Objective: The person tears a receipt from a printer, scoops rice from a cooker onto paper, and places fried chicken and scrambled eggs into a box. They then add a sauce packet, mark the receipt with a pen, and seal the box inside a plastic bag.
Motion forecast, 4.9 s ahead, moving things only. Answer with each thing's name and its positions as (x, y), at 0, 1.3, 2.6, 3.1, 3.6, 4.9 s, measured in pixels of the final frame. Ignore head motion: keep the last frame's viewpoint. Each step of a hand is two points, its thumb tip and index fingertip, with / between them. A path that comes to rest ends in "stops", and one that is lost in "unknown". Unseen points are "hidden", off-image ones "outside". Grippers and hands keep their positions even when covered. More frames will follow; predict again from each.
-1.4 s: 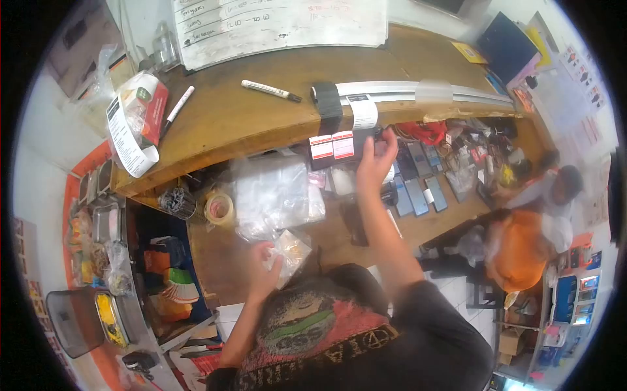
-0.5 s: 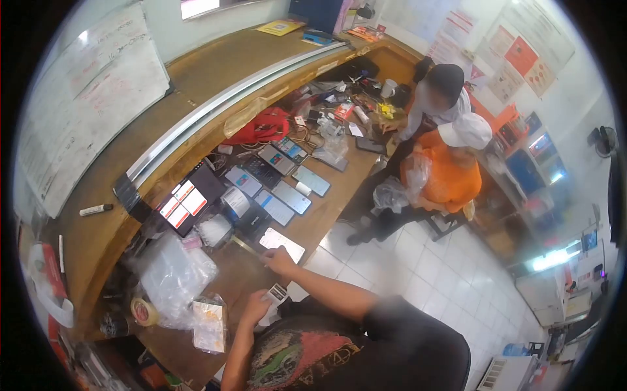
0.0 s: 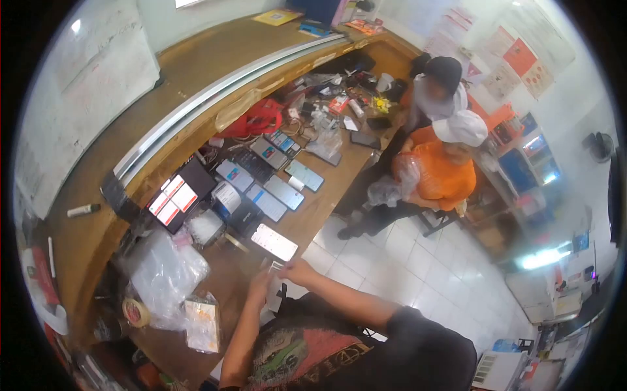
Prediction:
food box in clear plastic bag: (202, 325) (204, 323) (79, 279) (58, 253) stops
long white printed receipt: (274, 282) (206, 349) (91, 323) (69, 282) stops
white printed order receipt: (226, 197) (226, 197) (226, 197) (226, 197) (226, 197) outside
left hand: (272, 273)/(275, 268) (194, 351)/(191, 346) (94, 357)/(74, 346) (97, 324)/(74, 312) (168, 318)/(174, 316) outside
right hand: (278, 274)/(283, 277) (221, 348)/(224, 345) (82, 317)/(80, 299) (81, 223)/(78, 215) (200, 260)/(199, 252) outside

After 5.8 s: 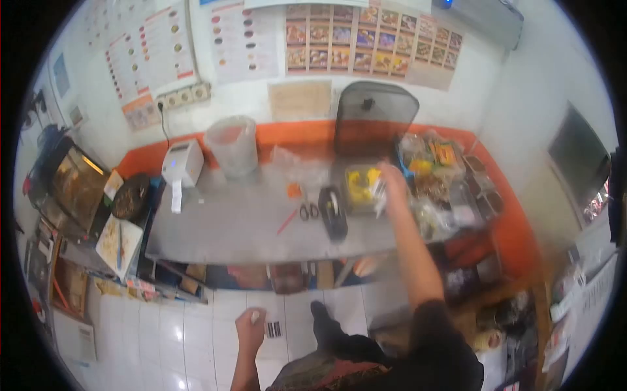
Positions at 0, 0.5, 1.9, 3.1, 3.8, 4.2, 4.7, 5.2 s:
white marker pen: (255, 317) (266, 244) (390, 281) hidden hidden hidden hidden hidden
white printed order receipt: (378, 195) (391, 141) (415, 305) hidden hidden hidden hidden hidden
short white printed receipt: (273, 329) (282, 259) (446, 342) outside outside outside outside outside
dark translucent food tray lid: (374, 119) (381, 131) (377, 181) (377, 181) hidden hidden hidden hidden
left hand: (264, 313)/(262, 313) (272, 249)/(272, 251) (384, 298)/(384, 292) unknown
right hand: (385, 164)/(380, 166) (397, 130)/(394, 133) (445, 322)/(444, 321) unknown

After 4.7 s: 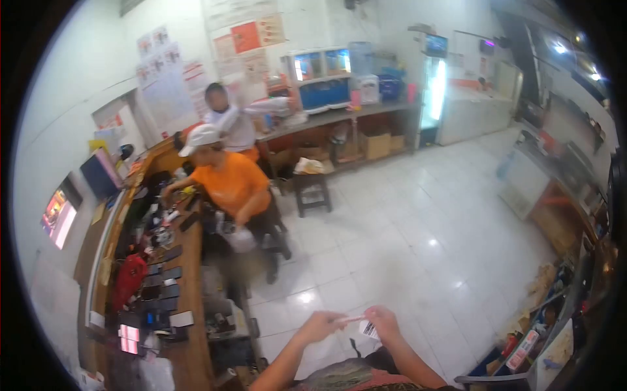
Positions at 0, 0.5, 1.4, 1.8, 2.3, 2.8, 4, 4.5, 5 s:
white marker pen: (350, 320) (538, 300) hidden hidden hidden hidden (577, 208) (578, 201) (567, 179)
short white printed receipt: (369, 329) (510, 272) hidden hidden hidden hidden hidden hidden hidden
left hand: (347, 322)/(348, 316) (515, 229)/(514, 230) unknown
right hand: (368, 314)/(367, 314) (512, 265)/(509, 264) unknown

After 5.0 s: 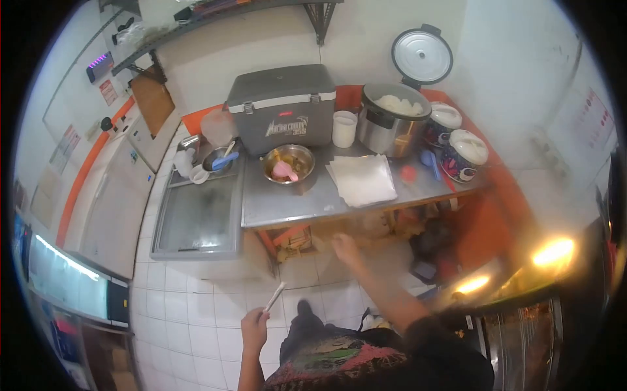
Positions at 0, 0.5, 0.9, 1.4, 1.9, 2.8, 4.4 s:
white marker pen: (273, 298) (271, 218) (296, 171) (349, 163) (323, 173) (315, 167) (99, 223)
large round rice cooker lid: (422, 56) (422, 56) (422, 56) (422, 56) (420, 54) (391, 89) hidden
left hand: (267, 314)/(266, 311) (263, 228)/(263, 229) (289, 177)/(290, 177) (344, 167)/(343, 168) (330, 179)/(324, 184) (315, 179)/(313, 181) (140, 329)/(141, 332)
right hand: (334, 241)/(335, 236) (320, 188)/(321, 189) (420, 193)/(421, 194) (471, 105)/(472, 105) (446, 46)/(450, 49) (419, 102)/(413, 86) (94, 228)/(96, 229)

